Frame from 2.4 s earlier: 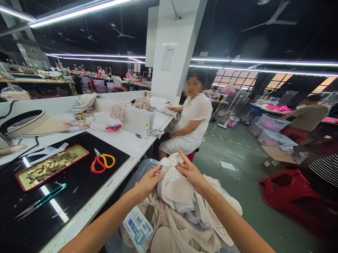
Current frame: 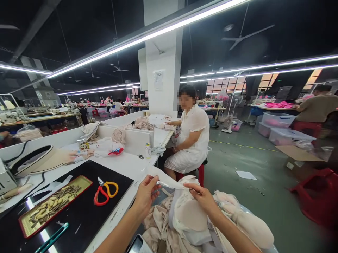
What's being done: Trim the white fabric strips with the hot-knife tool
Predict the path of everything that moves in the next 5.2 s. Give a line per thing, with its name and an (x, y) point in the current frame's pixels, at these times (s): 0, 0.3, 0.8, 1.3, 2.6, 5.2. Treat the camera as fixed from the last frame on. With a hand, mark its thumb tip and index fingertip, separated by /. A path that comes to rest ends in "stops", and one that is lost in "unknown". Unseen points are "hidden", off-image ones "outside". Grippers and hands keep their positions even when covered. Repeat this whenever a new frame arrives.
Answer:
white lace bra with beige cups: (188, 209) (192, 207) (185, 212) (172, 222) (174, 213) (183, 210)
left hand: (162, 175)/(155, 178) (171, 165)/(165, 168) (168, 178)/(164, 181) (162, 189)/(161, 191) (157, 191)/(152, 193) unknown
right hand: (187, 188)/(184, 186) (191, 189)/(188, 186) (193, 195)/(189, 189) (194, 197)/(191, 191) (192, 187)/(190, 188) (190, 180)/(186, 181)

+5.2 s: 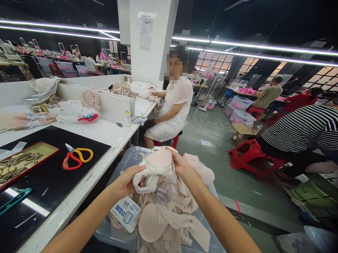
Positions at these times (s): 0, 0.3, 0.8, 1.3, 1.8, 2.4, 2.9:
white lace bra with beige cups: (157, 169) (157, 171) (153, 171) (153, 153) (148, 132) (143, 109) (143, 109)
right hand: (166, 146)/(162, 147) (166, 147)/(163, 147) (168, 146)/(165, 146) (166, 132)/(165, 132) unknown

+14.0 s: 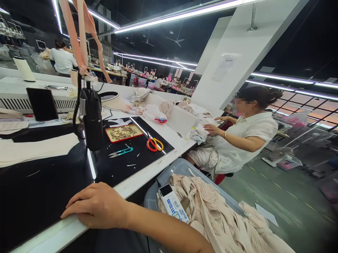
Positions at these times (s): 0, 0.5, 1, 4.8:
white fabric strip: hidden hidden outside (17, 218)
black hot-knife tool: (91, 119) (91, 119) (91, 119) (85, 123)
right hand: (77, 209)/(63, 216) (79, 211)/(60, 224) (1, 243)/(1, 240) (63, 130)/(84, 121)

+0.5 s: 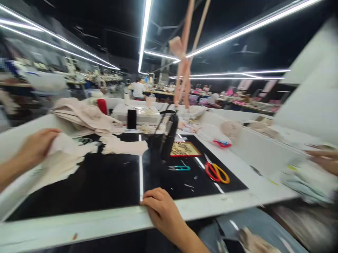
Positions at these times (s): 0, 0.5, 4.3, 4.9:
white fabric strip: hidden (103, 200) (120, 186) (120, 191)
right hand: (148, 203)/(137, 205) (124, 199)/(117, 196) (153, 138)/(163, 133) (157, 140)/(164, 137)

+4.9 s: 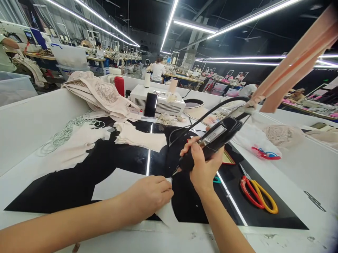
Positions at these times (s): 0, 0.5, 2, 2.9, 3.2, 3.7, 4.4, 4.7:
black hot-knife tool: (210, 143) (214, 143) (211, 144) (211, 144) (211, 144) (208, 143) (211, 143) (239, 162)
left hand: (164, 196)/(170, 199) (167, 198)/(170, 199) (165, 196)/(165, 193) (163, 199)/(169, 190) (162, 198)/(168, 190) (161, 197)/(167, 190) (161, 191)/(166, 188) (154, 177)/(159, 174)
right hand: (191, 142)/(203, 139) (195, 143)/(206, 134) (190, 145)/(202, 135) (189, 145)/(201, 137) (189, 145)/(202, 136) (186, 143)/(200, 131) (189, 143)/(203, 132) (211, 158)/(225, 145)

